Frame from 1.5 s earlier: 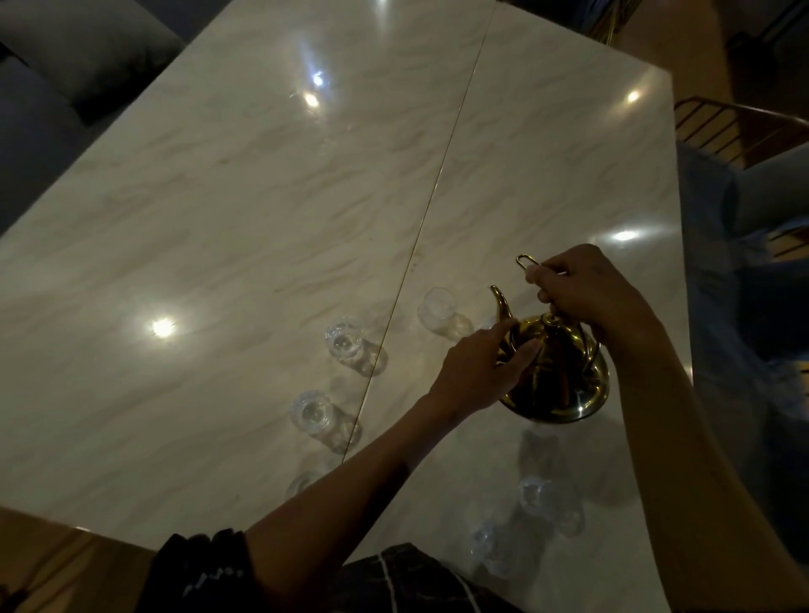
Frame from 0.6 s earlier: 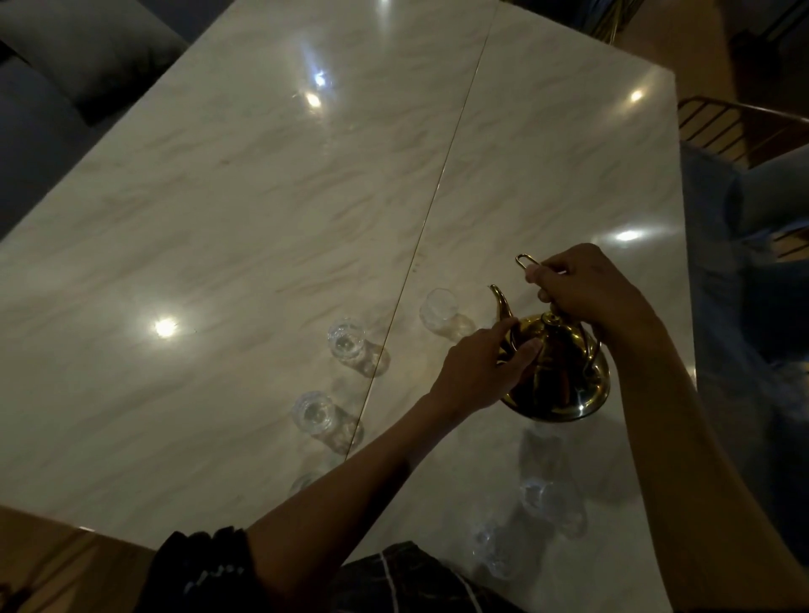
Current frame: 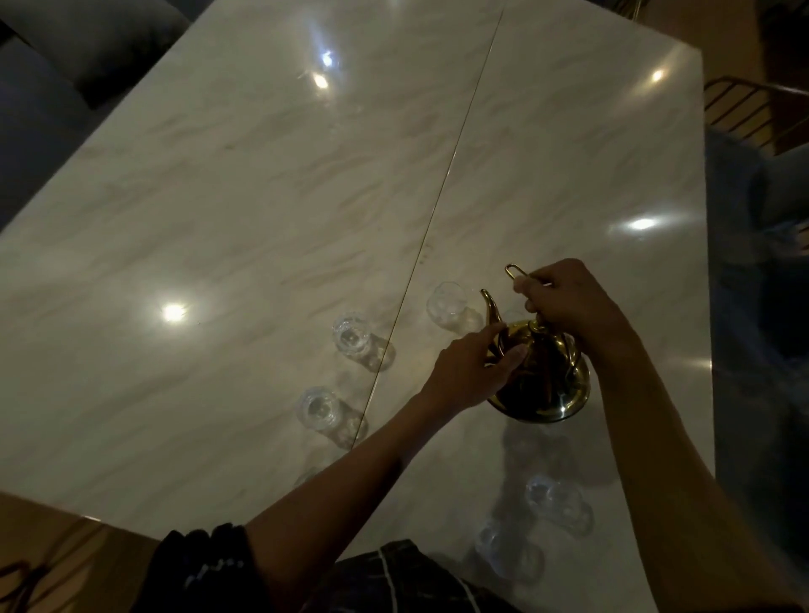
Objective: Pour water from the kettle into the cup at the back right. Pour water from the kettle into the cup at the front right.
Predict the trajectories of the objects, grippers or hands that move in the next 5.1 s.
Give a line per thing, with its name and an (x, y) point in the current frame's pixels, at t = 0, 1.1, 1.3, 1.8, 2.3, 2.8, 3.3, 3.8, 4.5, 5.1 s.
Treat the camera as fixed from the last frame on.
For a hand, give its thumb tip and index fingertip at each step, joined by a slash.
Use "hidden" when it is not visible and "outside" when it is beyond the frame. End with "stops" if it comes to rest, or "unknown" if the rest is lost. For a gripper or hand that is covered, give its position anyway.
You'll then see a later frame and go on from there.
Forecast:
gold metal kettle: (537, 365) (517, 390) (536, 401) (561, 411) (574, 410) (585, 410) (603, 411) (615, 414) (627, 414) (637, 418)
left hand: (523, 344)/(507, 320) (516, 378)/(508, 353) (538, 388)/(530, 362) (559, 390)/(547, 371) (569, 385)/(554, 372) (580, 386)/(562, 371) (600, 386)/(576, 369) (604, 386)/(582, 366) (610, 386)/(590, 367) (622, 388)/(599, 369)
right hand: (518, 276)/(515, 287) (548, 343)/(533, 342) (570, 347)/(554, 347) (581, 337)/(568, 345) (586, 333)/(576, 344) (596, 330)/(586, 336) (613, 327)/(601, 335) (625, 322)/(614, 328) (632, 320)/(622, 326) (641, 323)/(629, 330)

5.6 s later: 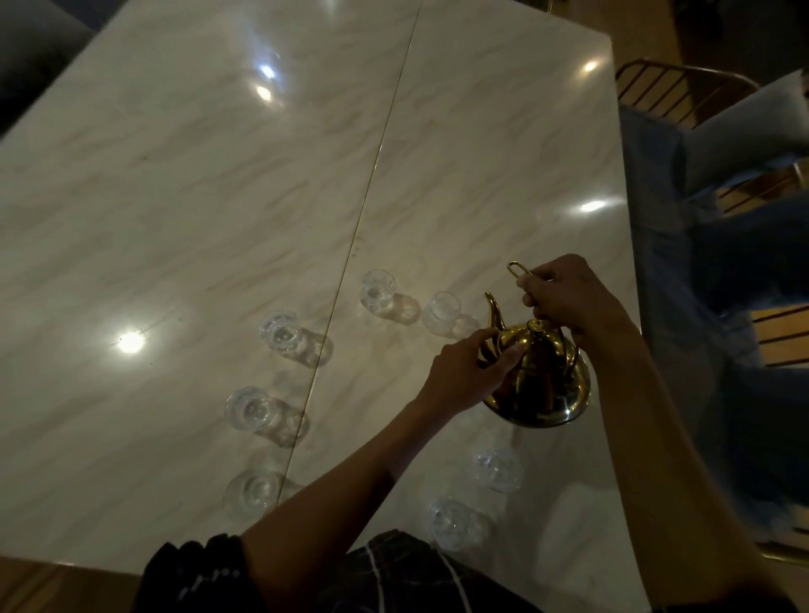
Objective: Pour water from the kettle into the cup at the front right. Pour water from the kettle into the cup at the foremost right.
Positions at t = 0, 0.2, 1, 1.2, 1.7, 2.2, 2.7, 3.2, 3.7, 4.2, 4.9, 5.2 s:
gold metal kettle: (535, 368) (536, 368) (538, 365) (539, 366) (545, 367) (542, 368) (535, 367) (519, 372) (512, 392) (581, 451) (607, 500) (609, 498)
left hand: (519, 342)/(502, 328) (519, 342)/(503, 328) (519, 341)/(506, 327) (520, 342)/(509, 328) (524, 341)/(511, 328) (522, 342)/(509, 329) (516, 343)/(504, 330) (507, 349)/(495, 334) (507, 382)/(496, 355) (572, 445)/(558, 406) (597, 484)/(572, 451) (593, 479)/(571, 448)
right hand: (524, 278)/(518, 289) (525, 277)/(518, 289) (524, 274)/(518, 285) (525, 274)/(518, 285) (530, 273)/(523, 286) (527, 275)/(520, 285) (520, 276)/(515, 285) (514, 287)/(507, 293) (530, 330)/(517, 327) (588, 374)/(577, 370) (597, 410)/(585, 416) (597, 407)/(586, 417)

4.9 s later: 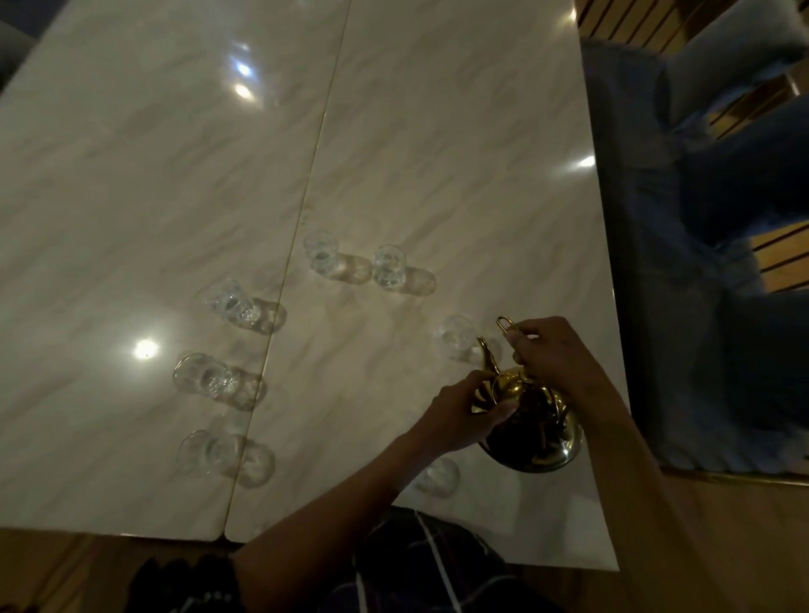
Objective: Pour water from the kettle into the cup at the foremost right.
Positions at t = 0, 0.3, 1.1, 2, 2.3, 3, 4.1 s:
gold metal kettle: (528, 416) (531, 414) (540, 416) (567, 419) (575, 421) stops
left hand: (516, 400)/(501, 377) (514, 398)/(501, 374) (522, 396)/(505, 371) (544, 398)/(523, 367) (550, 397)/(528, 366) (557, 399)/(532, 367) (557, 400)/(533, 368)
right hand: (511, 328)/(504, 337) (510, 324)/(505, 338) (514, 322)/(511, 332) (536, 318)/(529, 324) (541, 317)/(535, 322) (541, 316)/(535, 314) (539, 316)/(536, 312)

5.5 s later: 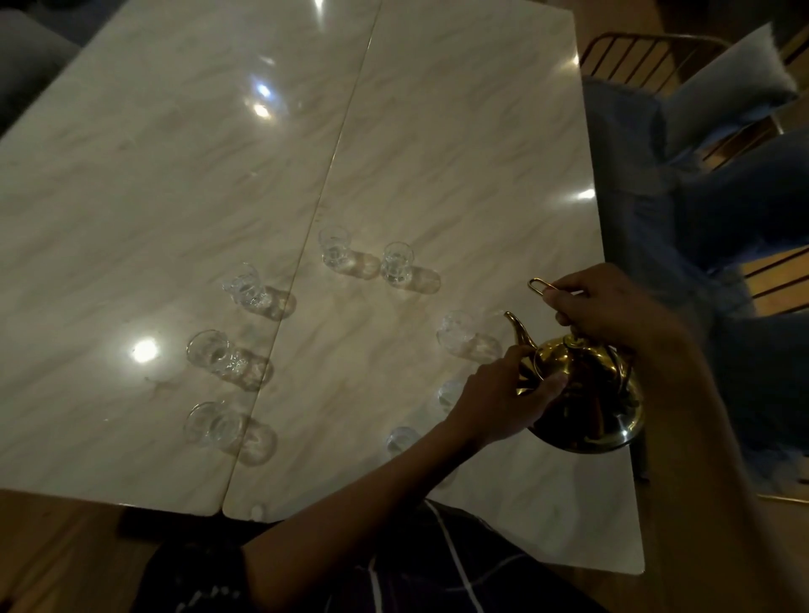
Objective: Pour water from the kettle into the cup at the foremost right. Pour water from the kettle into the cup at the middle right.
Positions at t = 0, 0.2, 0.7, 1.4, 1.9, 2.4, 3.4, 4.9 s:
gold metal kettle: (582, 391) (582, 392) (580, 392) (571, 391) (519, 416) (505, 494) (523, 540) (532, 549)
left hand: (562, 372)/(537, 347) (563, 374)/(537, 348) (560, 373)/(536, 346) (551, 375)/(529, 347) (513, 408)/(496, 372) (503, 482)/(488, 438) (517, 510)/(507, 465) (521, 518)/(509, 472)
right hand: (546, 290)/(543, 290) (546, 291)/(542, 291) (545, 291)/(540, 290) (538, 295)/(535, 290) (518, 337)/(508, 339) (511, 408)/(508, 383) (525, 417)/(528, 395) (522, 412)/(529, 389)

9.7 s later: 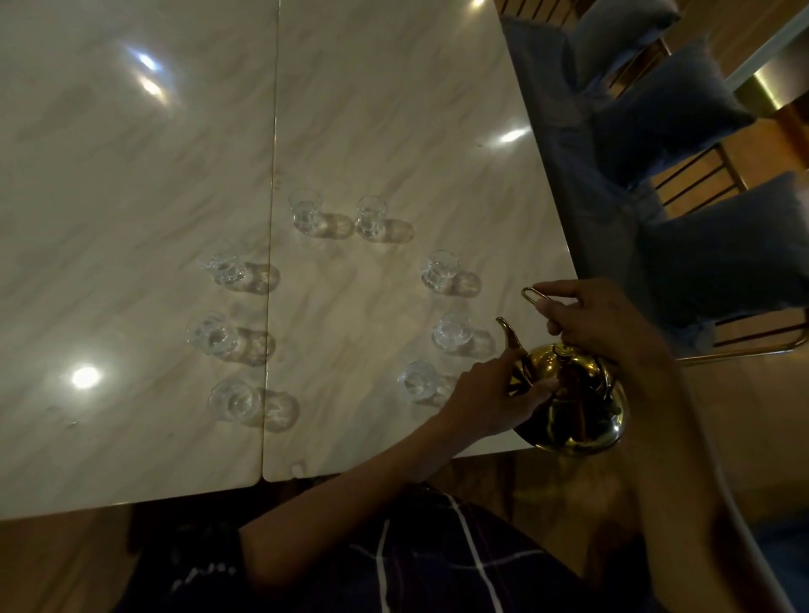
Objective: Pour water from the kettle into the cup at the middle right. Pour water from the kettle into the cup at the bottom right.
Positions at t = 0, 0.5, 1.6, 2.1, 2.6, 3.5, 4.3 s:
gold metal kettle: (569, 396) (496, 407) (470, 454) (482, 456) (495, 466) (513, 469) (519, 469)
left hand: (554, 378)/(529, 354) (487, 404)/(472, 373) (462, 456)/(446, 412) (473, 457)/(456, 413) (489, 464)/(470, 422) (500, 462)/(481, 418) (505, 460)/(485, 415)
right hand: (538, 298)/(533, 279) (493, 334)/(485, 351) (450, 374)/(447, 385) (459, 372)/(454, 380) (469, 375)/(464, 388) (478, 370)/(472, 372) (482, 368)/(476, 372)

